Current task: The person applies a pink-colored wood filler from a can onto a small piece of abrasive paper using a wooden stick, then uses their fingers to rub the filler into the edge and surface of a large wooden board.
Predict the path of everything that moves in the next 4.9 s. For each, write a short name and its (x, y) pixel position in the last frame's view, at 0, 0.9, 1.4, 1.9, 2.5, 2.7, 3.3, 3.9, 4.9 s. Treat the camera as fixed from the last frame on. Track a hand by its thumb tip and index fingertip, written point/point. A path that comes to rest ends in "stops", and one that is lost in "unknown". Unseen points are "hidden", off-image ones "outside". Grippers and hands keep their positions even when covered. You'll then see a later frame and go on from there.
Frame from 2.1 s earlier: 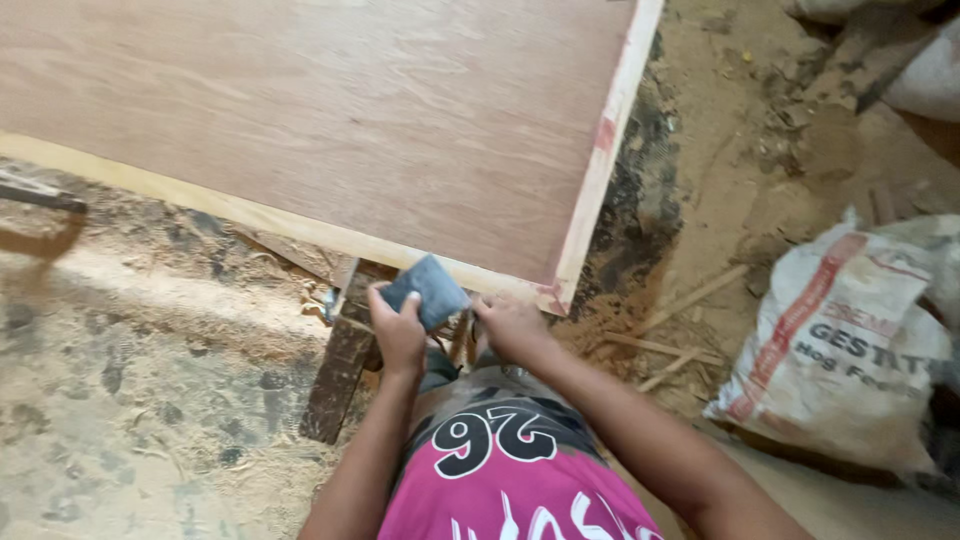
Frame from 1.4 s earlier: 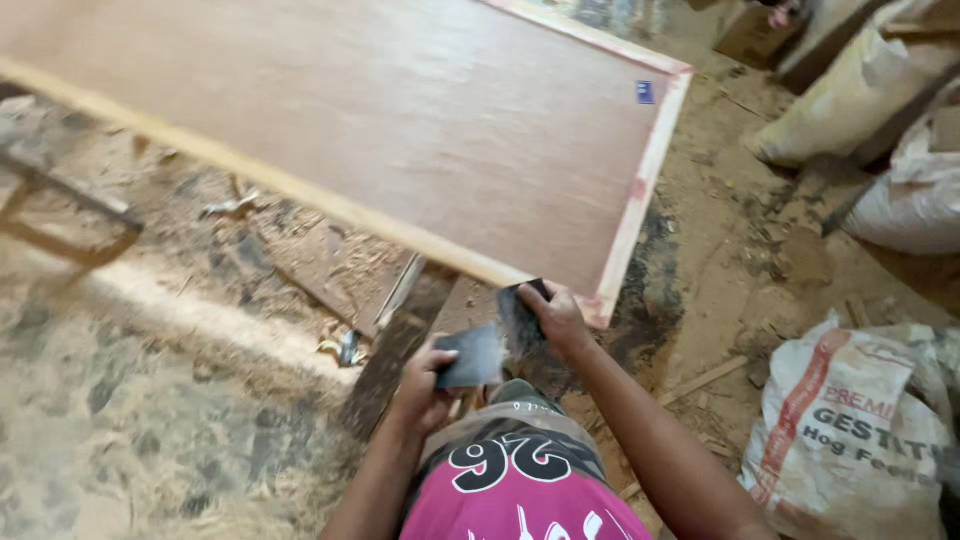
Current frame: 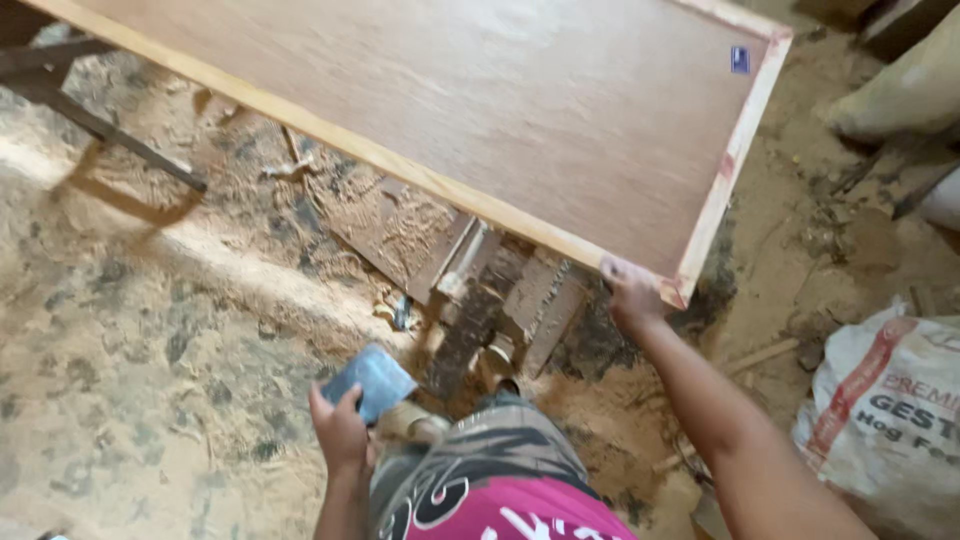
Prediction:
square metal scraper (filler palette): (369, 384) (195, 315) (94, 197) (133, 108) outside outside outside (207, 5) outside
square dark metal scraper: (607, 276) (290, 302) (240, 190) (306, 151) (311, 155) (301, 146) (291, 157) (323, 137) (323, 137)
left hand: (355, 383)/(335, 371) (174, 320)/(173, 307) (65, 195)/(71, 181) (113, 103)/(112, 98) outside outside outside/(267, 3) (195, 6)/(221, 25) outside/(258, 1)
right hand: (617, 283)/(604, 279) (297, 304)/(299, 301) (228, 162)/(253, 163) (306, 139)/(309, 132) (324, 132)/(334, 146) (315, 128)/(318, 141) (303, 145)/(310, 157) outside outside

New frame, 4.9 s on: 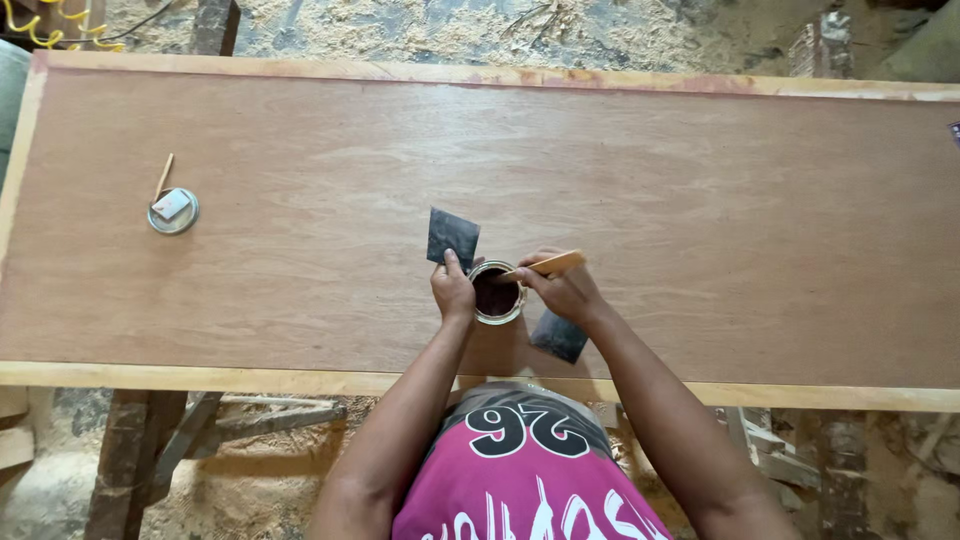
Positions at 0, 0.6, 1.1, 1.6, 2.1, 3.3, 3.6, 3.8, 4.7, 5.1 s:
square metal scraper (filler palette): (453, 240) (448, 236) (427, 281) (467, 276) (464, 272) (458, 266) (468, 262) (456, 255) (401, 329) (344, 375)
open can of wood filler: (495, 293) (495, 293) (495, 293) (495, 293) (495, 293) (495, 293) (495, 293) (495, 293) (466, 254) (435, 259)
long wooden stirring stick: (540, 267) (535, 271) (590, 282) (598, 289) (599, 302) (531, 359) (546, 364) (578, 375) (500, 266) (443, 295)
left hand: (448, 249)/(471, 255) (441, 236)/(457, 246) (424, 282)/(429, 284) (453, 271)/(465, 264) (452, 265)/(484, 262) (446, 257)/(465, 265) (455, 257)/(465, 265) (442, 253)/(459, 250) (383, 340)/(398, 309) (339, 387)/(326, 375)
right hand: (521, 273)/(521, 269) (580, 260)/(574, 261) (667, 279)/(651, 277) (682, 285)/(662, 278) (698, 304)/(665, 301) (610, 399)/(600, 372) (618, 412)/(598, 381) (635, 410)/(618, 383) (482, 278)/(488, 248) (553, 337)/(577, 308)

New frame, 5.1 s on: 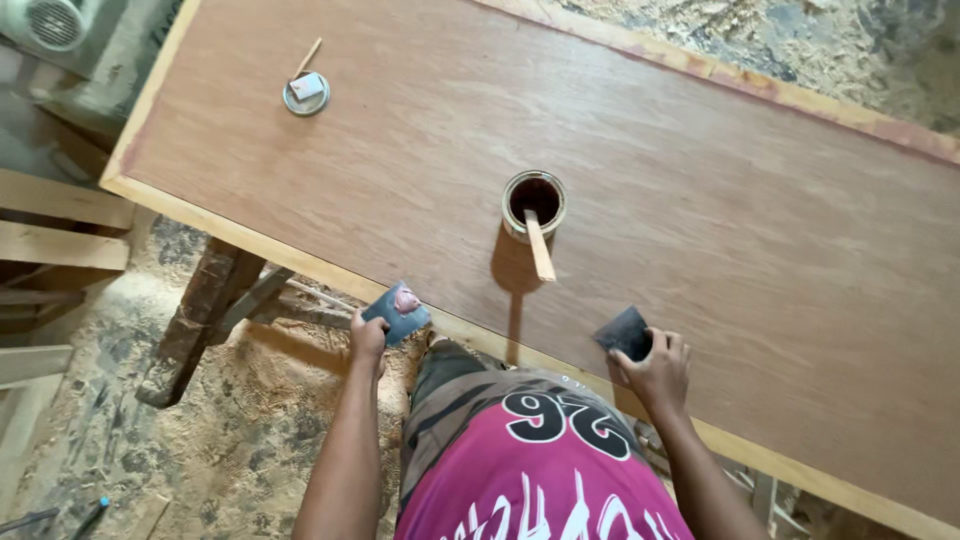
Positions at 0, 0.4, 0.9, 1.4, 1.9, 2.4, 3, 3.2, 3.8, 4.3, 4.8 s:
square metal scraper (filler palette): (396, 314) (373, 303) (358, 295) (349, 302) stops
square dark metal scraper: (626, 334) (623, 356) (624, 369) stops
small thin wooden stick: (306, 58) (306, 58) (306, 58) (306, 58) (300, 87) (381, 195) (415, 305) (439, 310) (471, 306) (476, 342) (472, 341)
small white hardener tube: (306, 87) (306, 87) (306, 87) (309, 109) (312, 128) (370, 240) (402, 328) (415, 315) (443, 284) (452, 307) (460, 332)
left hand: (385, 321)/(376, 305) (366, 307)/(362, 290) (349, 282)/(362, 271) (325, 118)/(329, 105) (321, 121)/(324, 114) (390, 238)/(408, 235) (428, 314)/(437, 312) (421, 297)/(436, 301) (426, 290)/(450, 275) (435, 310)/(456, 286) (432, 337)/(461, 309)
right hand: (611, 351)/(646, 331) (606, 366)/(638, 360) (502, 347)/(522, 335) (502, 359)/(524, 351) (488, 353)/(509, 346) (427, 282)/(439, 238) (463, 311)/(451, 302) (482, 314)/(472, 303) (499, 334)/(488, 322) (536, 380)/(545, 364) (482, 393)/(488, 372)

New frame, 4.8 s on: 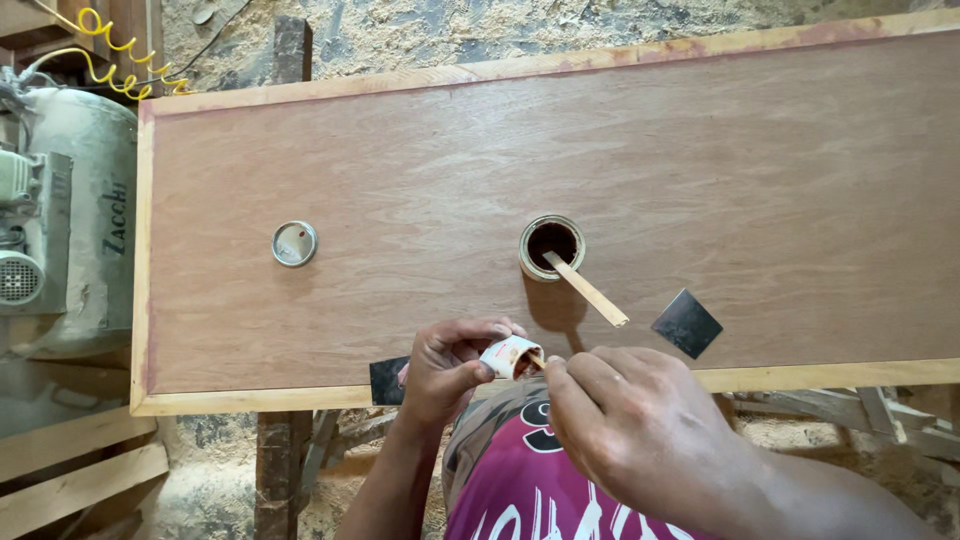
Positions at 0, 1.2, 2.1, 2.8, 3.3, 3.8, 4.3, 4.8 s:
small thin wooden stick: (538, 361) (553, 363) (547, 363) (527, 366) (516, 351) (509, 354) (527, 354) (531, 348)
small white hardener tube: (511, 357) (482, 363) (413, 291) (294, 268) stops
left hand: (487, 375)/(500, 334) (461, 369)/(482, 335) (407, 302)/(413, 284) (306, 263)/(279, 262) (253, 374)/(261, 367) (356, 372)/(338, 368) (398, 386)/(366, 359) (383, 365)/(387, 349)
right hand: (563, 405)/(559, 382) (574, 358)/(569, 356) (617, 352)/(599, 353) (603, 371)/(591, 372) (598, 347)/(584, 348) (584, 345)/(570, 344) (589, 347)/(579, 349) (588, 342)/(579, 343)

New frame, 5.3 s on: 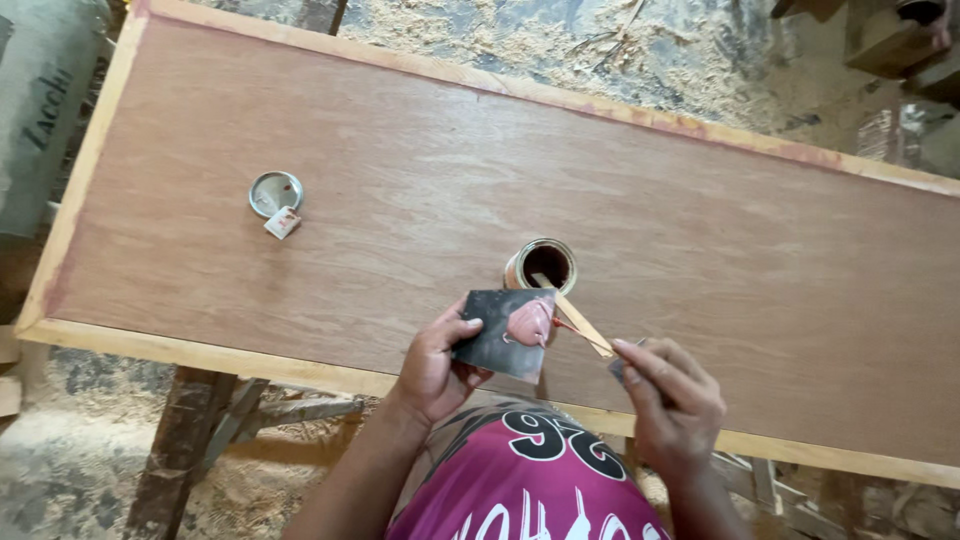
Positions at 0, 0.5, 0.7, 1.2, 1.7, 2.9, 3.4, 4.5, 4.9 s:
square metal scraper (filler palette): (504, 333) (515, 341) (508, 334) (462, 340) (334, 373) (477, 351) (525, 374) (571, 421) (606, 445)
square dark metal scraper: (622, 364) (622, 364) (622, 364) (622, 364) (622, 364) (656, 331) (729, 374) (723, 457) (729, 474)
small thin wooden stick: (588, 337) (568, 347) (565, 356) (474, 319) (302, 219) (362, 196) stops
left hand: (477, 319)/(499, 296) (487, 327)/(516, 308) (479, 321)/(506, 303) (423, 332)/(446, 312) (294, 377)/(308, 345) (461, 350)/(473, 328) (514, 371)/(526, 346) (557, 407)/(570, 382) (598, 428)/(608, 400)
right hand: (629, 364)/(622, 343) (620, 374)/(614, 356) (626, 374)/(619, 355) (562, 339)/(543, 324) (391, 234)/(383, 228) (621, 353)/(662, 343) (676, 358)/(670, 346) (663, 453)/(663, 443) (665, 506)/(649, 479)

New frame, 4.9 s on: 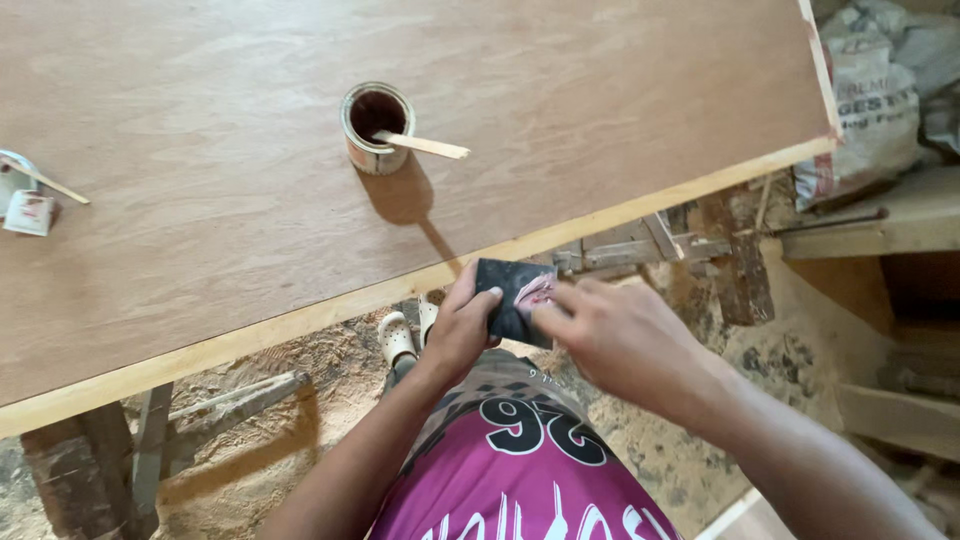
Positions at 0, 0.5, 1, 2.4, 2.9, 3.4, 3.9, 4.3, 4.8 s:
square metal scraper (filler palette): (514, 301) (542, 313) (545, 315) (548, 269) (559, 274) (569, 274) (568, 278) stops
square dark metal scraper: (552, 307) (614, 314) (650, 325) (821, 294) (782, 258) (756, 264) (787, 265) (774, 268) (785, 264)
left hand: (496, 293)/(497, 261) (522, 301)/(524, 271) (522, 302)/(528, 274) (526, 260)/(526, 224) (537, 262)/(542, 232) (548, 264)/(554, 245) (547, 267)/(548, 238) (553, 267)/(539, 230) (555, 266)/(548, 231)
right hand: (571, 333)/(550, 317) (619, 331)/(608, 314) (628, 342)/(598, 319) (653, 296)/(602, 256) (652, 286)/(616, 255) (655, 291)/(623, 272) (649, 298)/(611, 278) (642, 302)/(612, 286) (671, 285)/(629, 270)

